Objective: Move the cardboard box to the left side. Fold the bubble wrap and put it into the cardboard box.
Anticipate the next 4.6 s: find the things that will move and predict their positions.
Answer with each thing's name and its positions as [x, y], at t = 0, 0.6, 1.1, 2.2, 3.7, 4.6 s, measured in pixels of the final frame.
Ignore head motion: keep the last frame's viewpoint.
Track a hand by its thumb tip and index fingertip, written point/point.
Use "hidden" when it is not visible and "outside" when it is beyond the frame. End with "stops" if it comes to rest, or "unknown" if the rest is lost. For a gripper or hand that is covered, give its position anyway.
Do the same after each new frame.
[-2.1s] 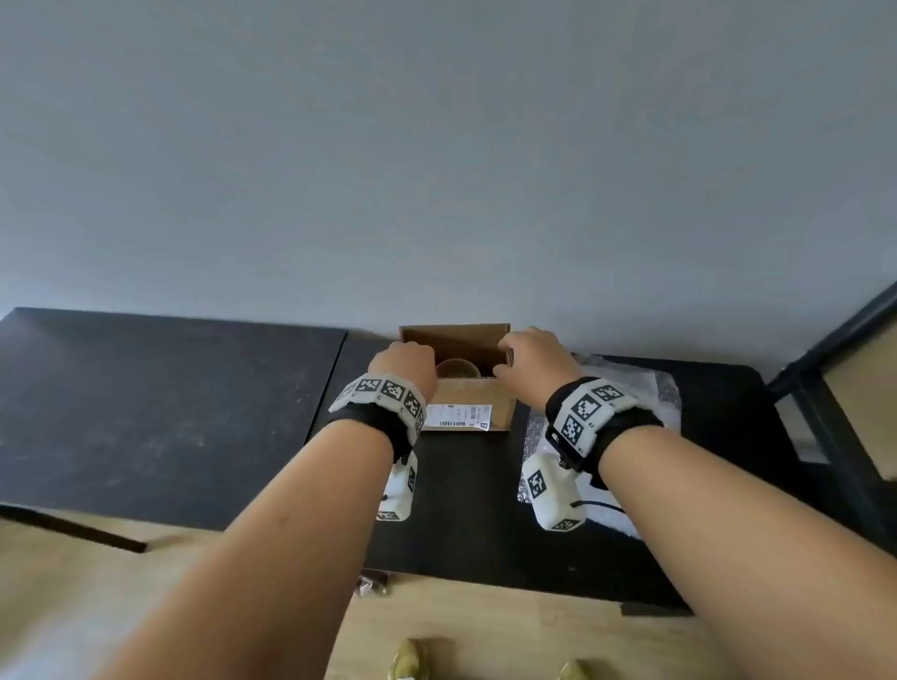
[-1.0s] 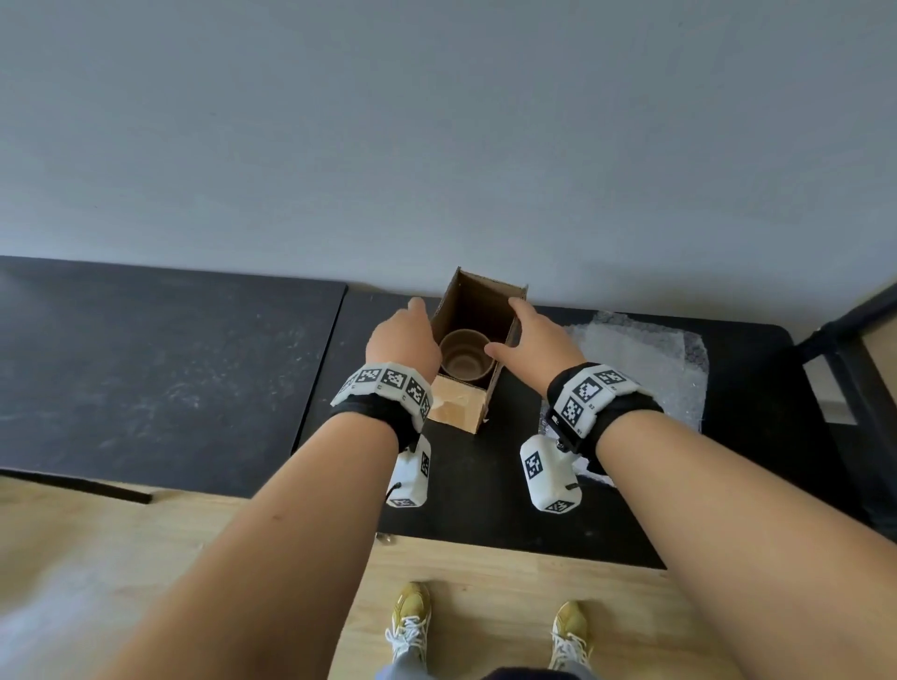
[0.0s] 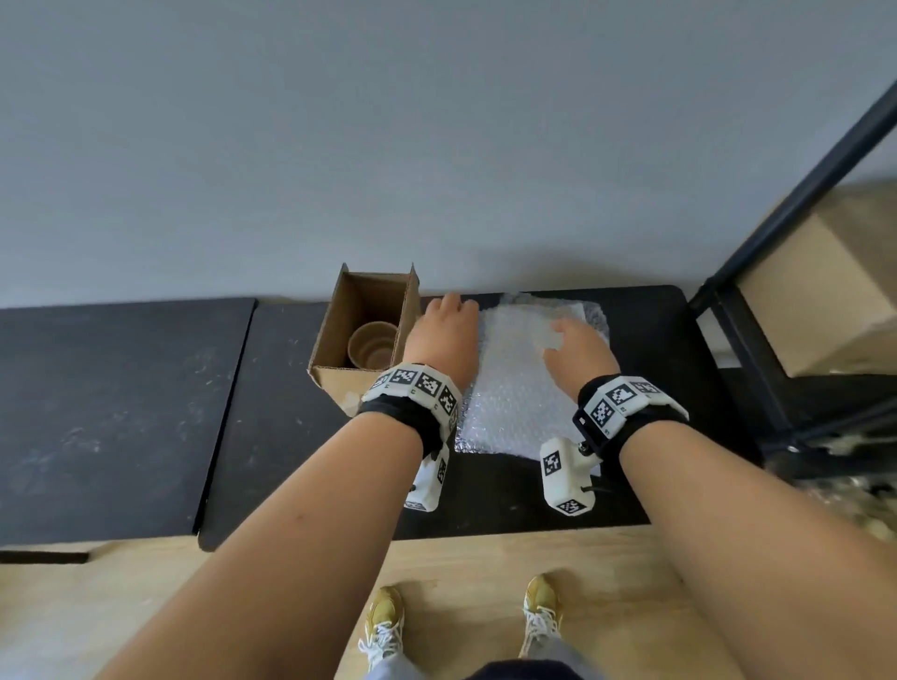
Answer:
open cardboard box: [364, 336] [364, 336] [364, 336] [364, 336] [364, 363] [366, 353]
bubble wrap sheet: [521, 376] [546, 372] [542, 370] [484, 298] [365, 251] [351, 317]
left hand: [462, 335]/[474, 316] [482, 411]/[484, 380] [494, 401]/[474, 385] [407, 269]/[407, 212] [322, 305]/[325, 313] [333, 318]/[331, 330]
right hand: [553, 349]/[555, 323] [576, 398]/[578, 378] [574, 407]/[580, 380] [562, 290]/[556, 284] [429, 260]/[411, 244] [393, 323]/[397, 312]

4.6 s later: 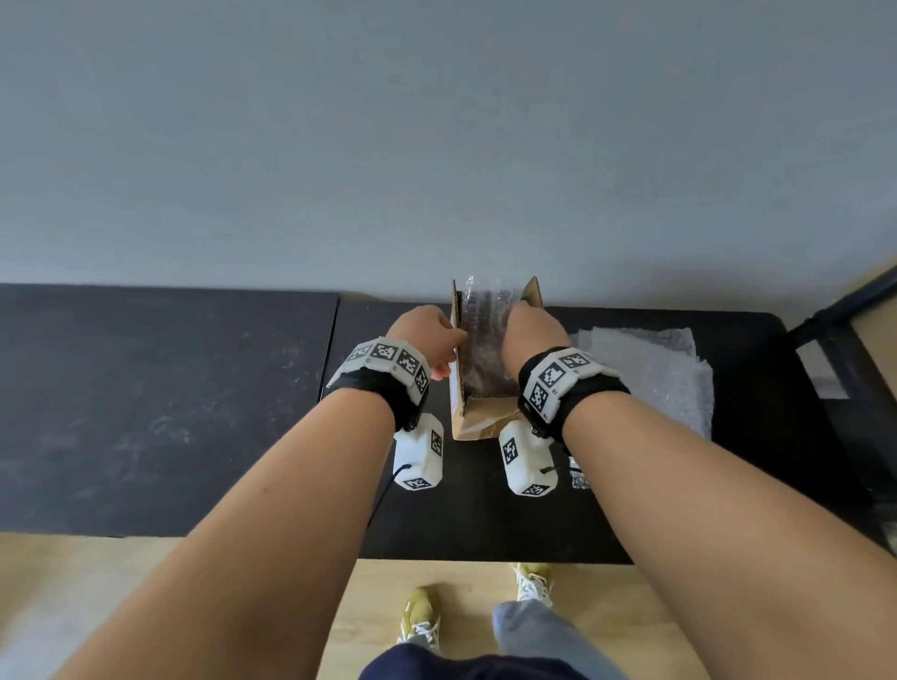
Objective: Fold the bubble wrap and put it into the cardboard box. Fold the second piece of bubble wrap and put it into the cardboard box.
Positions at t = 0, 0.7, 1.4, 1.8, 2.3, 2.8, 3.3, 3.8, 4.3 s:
open cardboard box: [488, 370] [480, 373] [484, 357] [484, 360] [484, 359] [483, 366] [525, 370] stops
bubble wrap sheet: [485, 334] [481, 330] [469, 343] [472, 345] [472, 354] [475, 354] [491, 356] [508, 357] [508, 357]
bubble wrap sheet: [648, 379] [648, 379] [648, 379] [648, 379] [648, 379] [648, 379] [648, 379] [687, 413] [677, 410]
left hand: [461, 332]/[454, 343] [436, 343]/[445, 347] [437, 345]/[437, 340] [437, 342]/[435, 341] [438, 344]/[432, 346] [443, 334]/[441, 354] [517, 314]/[533, 292] [608, 409]/[608, 386] [590, 420]/[581, 400]
right hand: [515, 341]/[514, 328] [492, 348]/[491, 338] [467, 373]/[471, 337] [475, 368]/[473, 336] [482, 386]/[467, 338] [491, 352]/[478, 334] [629, 351]/[613, 323] [709, 429]/[702, 421] [705, 422]/[698, 406]

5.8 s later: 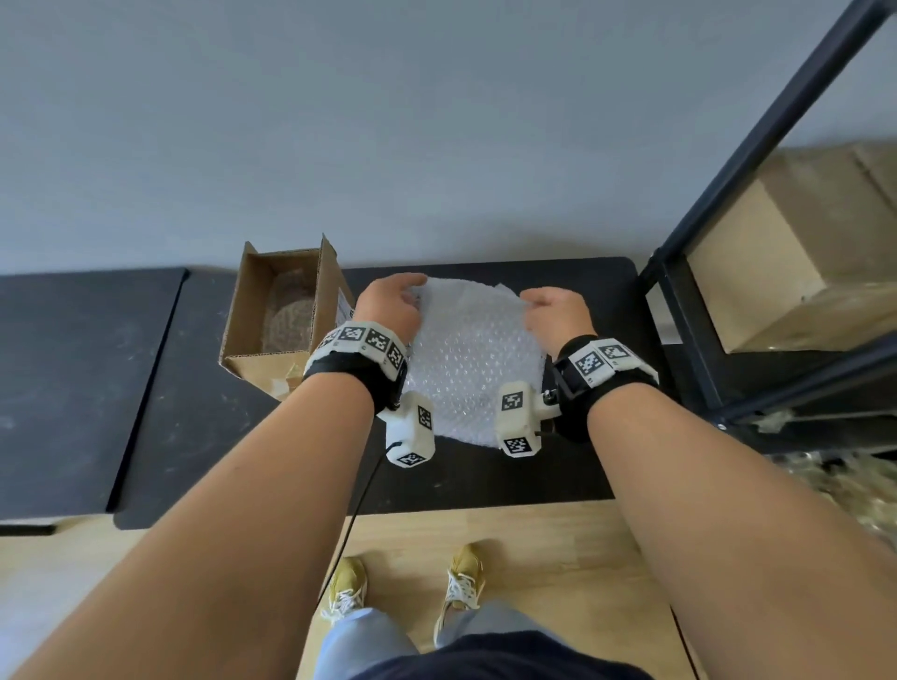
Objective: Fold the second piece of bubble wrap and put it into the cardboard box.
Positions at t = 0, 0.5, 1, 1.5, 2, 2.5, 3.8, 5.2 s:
open cardboard box: [285, 320] [285, 320] [285, 320] [285, 320] [285, 320] [285, 320] [240, 318] [246, 313]
bubble wrap sheet: [469, 353] [469, 338] [440, 273] [308, 255] [207, 306] [223, 294] [245, 281] [232, 298]
left hand: [400, 302]/[424, 276] [452, 313]/[452, 304] [419, 267]/[419, 272] [265, 252]/[258, 230] [212, 278]/[228, 275] [249, 307]/[270, 299] [230, 279]/[250, 262] [242, 284]/[248, 237]
right hand: [534, 313]/[521, 294] [507, 265]/[497, 273] [465, 295]/[475, 270] [375, 246]/[357, 219] [283, 274]/[272, 268] [302, 302]/[308, 301] [285, 326]/[292, 312] [293, 340]/[292, 287]

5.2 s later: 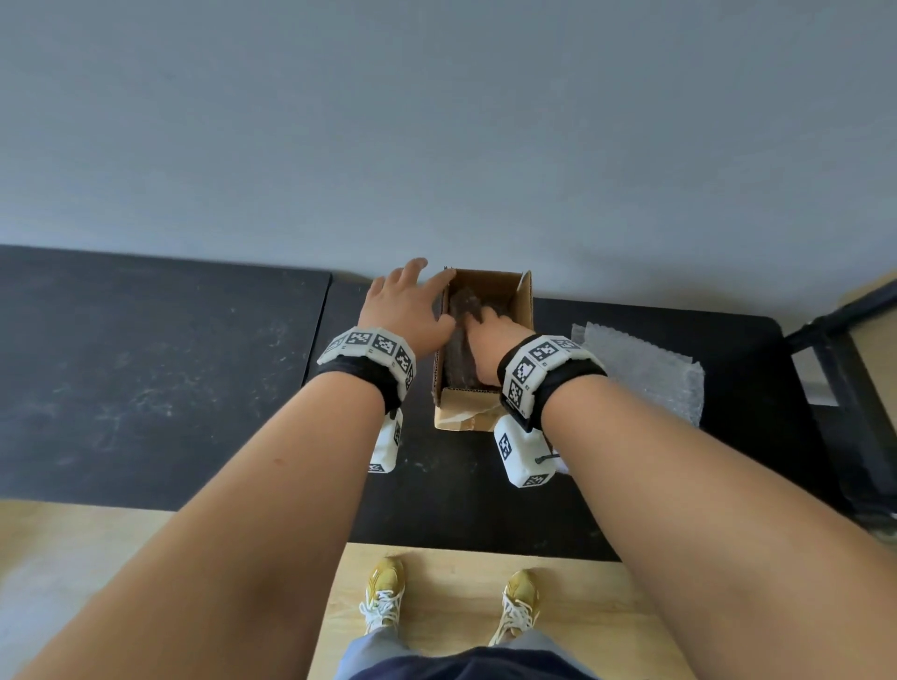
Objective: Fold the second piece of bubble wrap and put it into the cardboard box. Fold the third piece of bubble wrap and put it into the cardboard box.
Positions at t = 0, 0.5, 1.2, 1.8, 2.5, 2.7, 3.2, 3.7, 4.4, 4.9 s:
open cardboard box: [479, 351] [471, 346] [469, 362] [477, 357] [478, 349] [476, 354] [476, 359] [480, 349] [502, 336] [502, 336]
bubble wrap sheet: [648, 373] [648, 373] [648, 373] [648, 373] [648, 373] [648, 373] [648, 373] [648, 373] [613, 404] [606, 412]
left hand: [446, 312]/[450, 264] [430, 315]/[434, 277] [426, 329]/[425, 295] [413, 348]/[429, 307] [437, 342]/[420, 306] [460, 388]/[419, 312] [463, 414]/[416, 317] [486, 385]/[429, 294] [599, 380]/[617, 357] [581, 421]/[570, 403]
right hand: [475, 371]/[471, 314] [448, 367]/[457, 308] [486, 370]/[474, 334] [525, 331]/[532, 328] [543, 354]/[538, 312] [498, 387]/[537, 321] [489, 416]/[532, 330] [515, 378]/[518, 318] [687, 413]/[683, 391] [685, 440]/[701, 416]

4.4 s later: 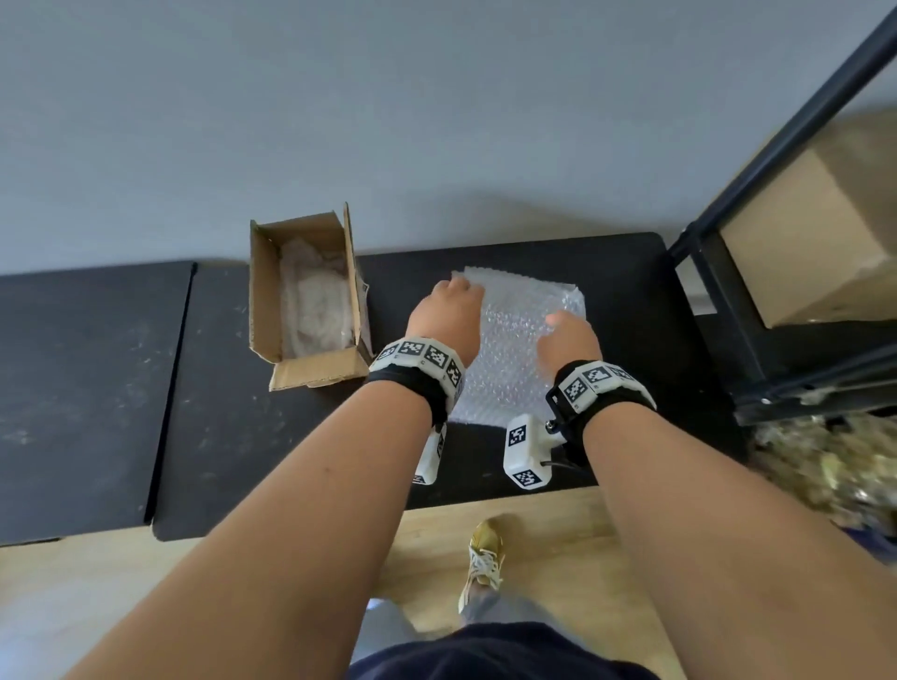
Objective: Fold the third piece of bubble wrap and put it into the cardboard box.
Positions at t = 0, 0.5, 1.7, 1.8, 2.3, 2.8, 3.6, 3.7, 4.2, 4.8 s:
open cardboard box: [308, 300] [308, 300] [308, 300] [308, 300] [308, 300] [258, 326] [215, 313] [201, 314] [170, 319] outside
bubble wrap sheet: [507, 344] [512, 353] [416, 268] [396, 256] [329, 201] [281, 232] [303, 267] [304, 267] [306, 262] [333, 174]
left hand: [455, 321]/[476, 294] [460, 366]/[452, 351] [317, 225]/[318, 213] [294, 221]/[289, 215] [235, 210]/[191, 183] [224, 306]/[235, 303] [214, 326]/[231, 316] [213, 317]/[232, 311] [230, 309]/[237, 298] [272, 182]/[274, 199]
right hand: [556, 338]/[555, 318] [567, 366]/[583, 339] [492, 241]/[477, 224] [471, 236]/[467, 257] [378, 188]/[370, 197] [294, 272]/[286, 268] [286, 317]/[297, 312] [295, 324]/[301, 313] [281, 315]/[292, 318] [382, 222]/[345, 202]

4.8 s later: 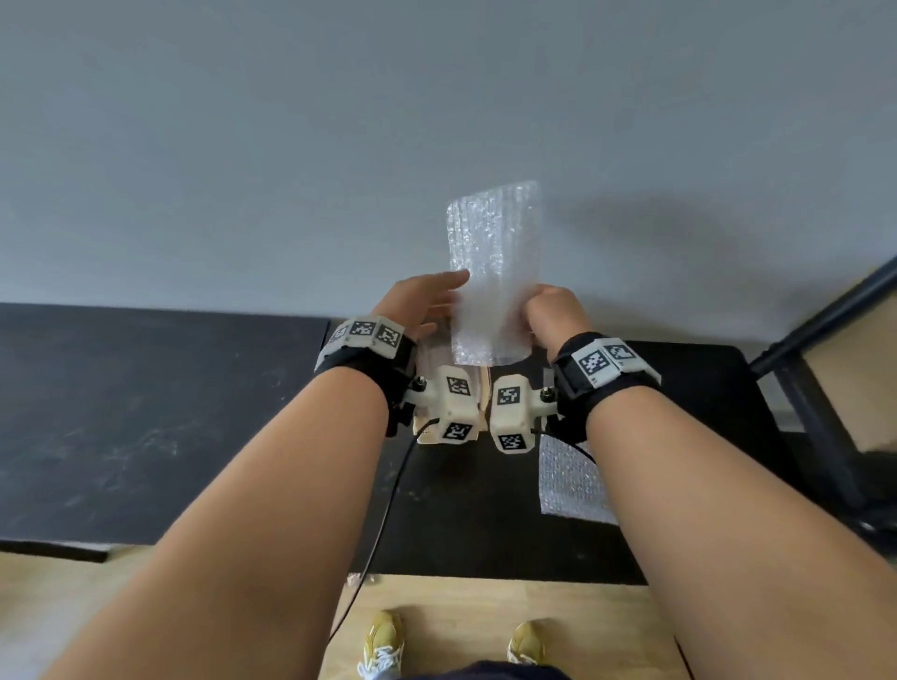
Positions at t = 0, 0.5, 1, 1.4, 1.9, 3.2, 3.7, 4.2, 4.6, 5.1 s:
open cardboard box: [448, 381] [448, 381] [448, 381] [448, 381] [448, 381] [447, 376] [432, 366] [427, 361] [441, 361] [453, 353]
bubble wrap sheet: [493, 273] [503, 291] [503, 309] [505, 338] [515, 309] [467, 306] [431, 382] [431, 382] [445, 387] [446, 379]
left hand: [472, 279]/[460, 289] [485, 291]/[480, 291] [481, 289]/[464, 311] [496, 298]/[478, 312] [500, 299]/[484, 316] [407, 366]/[403, 345] [382, 376]/[390, 367] [390, 372]/[400, 344] [427, 396]/[436, 386] [426, 394]/[427, 394]
right hand: [536, 316]/[505, 296] [546, 334]/[524, 327] [544, 303]/[530, 288] [564, 309]/[524, 292] [532, 305]/[543, 289] [480, 317]/[494, 316] [458, 379]/[455, 378] [447, 390]/[445, 384] [467, 400]/[451, 375] [456, 400]/[454, 396]

